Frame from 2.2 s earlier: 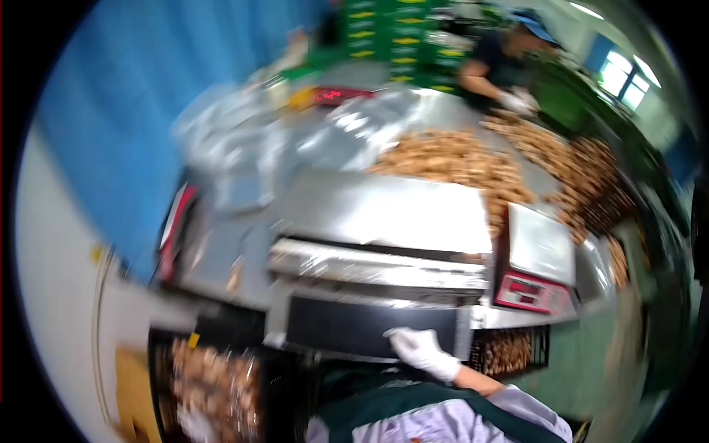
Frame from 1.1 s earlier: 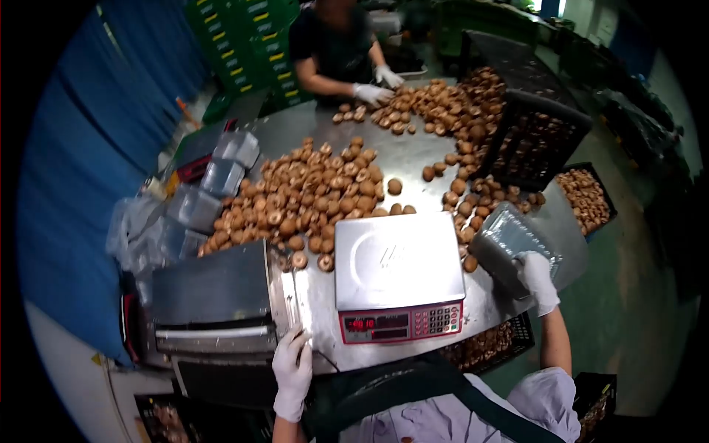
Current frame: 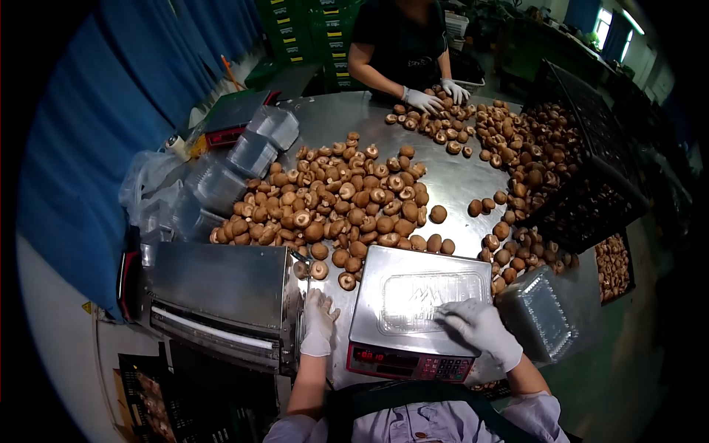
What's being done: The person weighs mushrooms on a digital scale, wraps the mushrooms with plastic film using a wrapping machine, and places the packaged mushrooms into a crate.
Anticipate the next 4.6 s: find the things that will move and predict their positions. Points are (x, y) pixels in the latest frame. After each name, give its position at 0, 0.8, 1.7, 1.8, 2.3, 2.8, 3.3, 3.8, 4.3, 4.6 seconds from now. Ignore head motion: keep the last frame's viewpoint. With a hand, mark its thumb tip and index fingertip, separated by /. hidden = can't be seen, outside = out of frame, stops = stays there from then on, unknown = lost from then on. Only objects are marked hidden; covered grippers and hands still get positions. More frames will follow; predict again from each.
handful of brown mushrooms: hidden (376, 227) (375, 214) (374, 215) (380, 203) (446, 301) (433, 299) (436, 298) (436, 298) (446, 298)
left hand: (315, 291)/(315, 288) (331, 221)/(335, 226) (381, 230)/(363, 193) (380, 237)/(360, 195) (377, 225)/(363, 179) (431, 332)/(435, 283) (411, 318)/(410, 286) (345, 287)/(333, 270) (344, 273)/(330, 257) (426, 319)/(427, 281)
right hand: (447, 320)/(447, 308) (413, 219)/(420, 195) (385, 223)/(384, 194) (386, 227)/(380, 194) (388, 216)/(384, 178) (450, 323)/(460, 284) (451, 322)/(475, 287) (485, 315)/(504, 291) (492, 304)/(501, 287) (473, 302)/(488, 275)

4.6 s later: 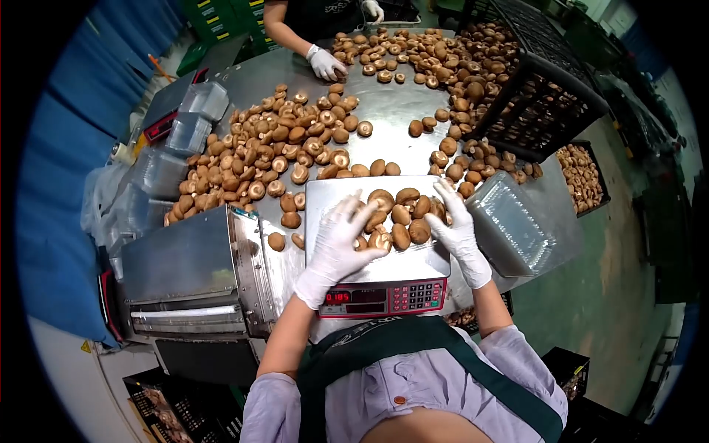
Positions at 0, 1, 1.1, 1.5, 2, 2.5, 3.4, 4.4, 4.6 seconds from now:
handful of brown mushrooms: (395, 219) (387, 227) (387, 226) (389, 228) (388, 233) stops
left hand: (376, 244)/(366, 201) (382, 237)/(376, 217) (381, 232)/(375, 214) (377, 232)/(377, 209) (373, 223)/(367, 201) (377, 233)/(374, 211) stops
right hand: (425, 218)/(436, 186) (409, 194)/(409, 192) (410, 192)/(410, 193) (418, 184)/(415, 186) (455, 255)/(443, 258) (443, 242)/(438, 246) (441, 242)/(433, 243) (458, 255)/(455, 249) (443, 241)/(441, 233)

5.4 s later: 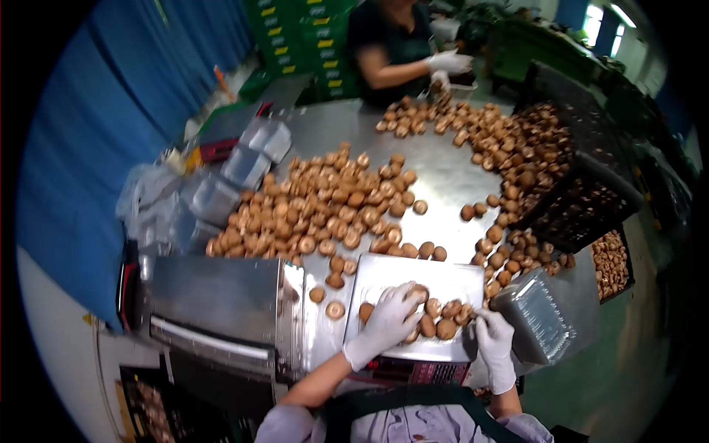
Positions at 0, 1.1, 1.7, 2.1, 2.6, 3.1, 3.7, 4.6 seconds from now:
left hand: (419, 314)/(423, 296) (427, 310)/(436, 284) (335, 307)/(332, 292) (405, 323)/(393, 283) (421, 338)/(427, 300) (403, 329)/(399, 294) (351, 304)/(347, 289) (406, 300)/(418, 286)
right hand: (478, 321)/(477, 314) (440, 315)/(439, 292) (476, 293)/(480, 277) (440, 307)/(455, 275) (443, 307)/(456, 289) (489, 307)/(495, 292) (489, 312)/(490, 300) (483, 309)/(483, 300)

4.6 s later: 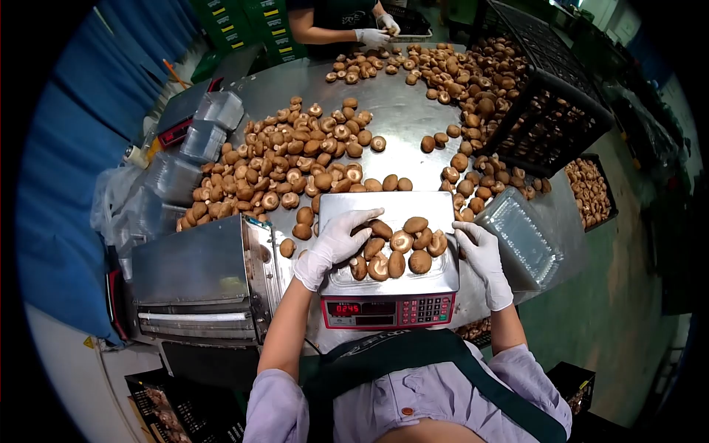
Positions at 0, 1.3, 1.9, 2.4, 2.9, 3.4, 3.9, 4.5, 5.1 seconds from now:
clear plastic tray: (388, 249) (386, 250) (228, 256) (173, 281) (174, 279) (174, 279) (174, 279) (174, 279) (186, 362)
handful of brown mushrooms: (393, 248) (386, 248) (227, 254) (172, 279) (174, 278) (174, 278) (174, 278) (174, 279) (186, 362)
clear plastic wrapping film: (193, 320) (193, 320) (193, 320) (193, 320) (186, 318) (186, 316) (112, 335) (189, 276) (195, 351)
left hand: (370, 231)/(381, 215) (326, 260)/(323, 249) (189, 268)/(191, 261) (146, 303)/(147, 294) (152, 325)/(155, 322) (152, 323)/(153, 321) (79, 321)/(80, 322) (144, 271)/(159, 274) (164, 353)/(168, 352)
right hand: (456, 233)/(455, 225) (445, 243)/(444, 248) (274, 244)/(279, 248) (218, 290)/(220, 283) (224, 331)/(221, 320) (219, 325)/(221, 317) (142, 361)/(148, 362) (210, 249)/(218, 260) (221, 368)/(223, 364)

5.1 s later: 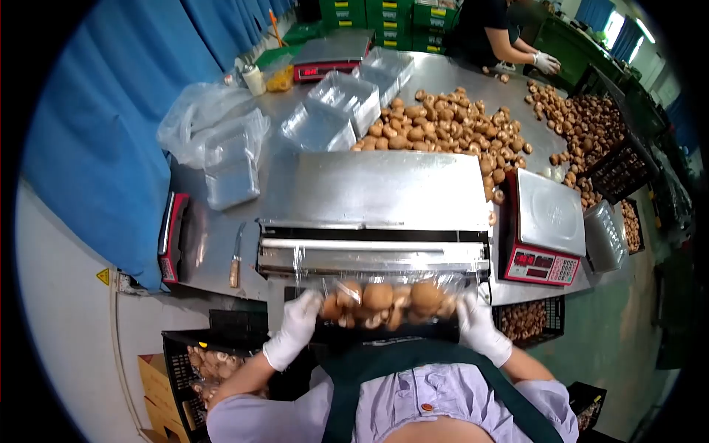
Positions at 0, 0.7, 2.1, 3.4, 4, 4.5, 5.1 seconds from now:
clear plastic tray: (388, 303) (404, 329) (318, 371) hidden hidden hidden hidden
handful of brown mushrooms: (388, 303) (402, 331) (318, 371) hidden hidden hidden hidden
clear plastic wrapping film: (388, 291) (405, 323) (324, 360) hidden hidden hidden hidden
left hand: (316, 297)/(320, 297) (371, 345)/(373, 331) (283, 375)/(294, 367) unknown
right hand: (457, 301)/(455, 297) (440, 330)/(438, 334) (391, 319)/(386, 318) unknown

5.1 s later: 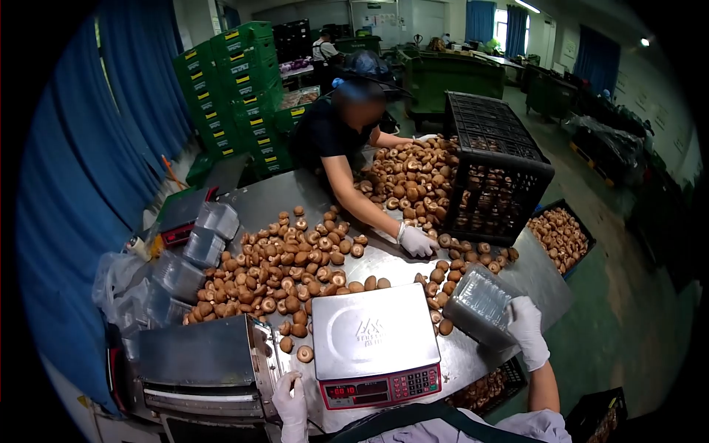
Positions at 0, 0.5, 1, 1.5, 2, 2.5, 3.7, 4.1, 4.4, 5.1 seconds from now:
clear plastic tray: (486, 305) (374, 336) stops
handful of brown mushrooms: hidden hidden (301, 304) (303, 293) (295, 291) (299, 269) (368, 327) stops
left hand: (298, 381)/(298, 376) (292, 365)/(283, 358) (268, 313)/(285, 311) (271, 289)/(285, 284) (281, 285)/(275, 283) (292, 263)/(282, 253) (320, 322)/(318, 308) (286, 321)/(298, 316) (282, 318)/(283, 307) (305, 312)/(292, 294)
right hand: (508, 309)/(509, 308) (394, 357)/(395, 344) (366, 283)/(368, 274) (310, 287)/(310, 259) (300, 296)/(289, 265) (308, 282)/(304, 239) (409, 327)/(421, 297) (421, 313)/(431, 290) (426, 304)/(434, 285) (404, 313)/(400, 298)

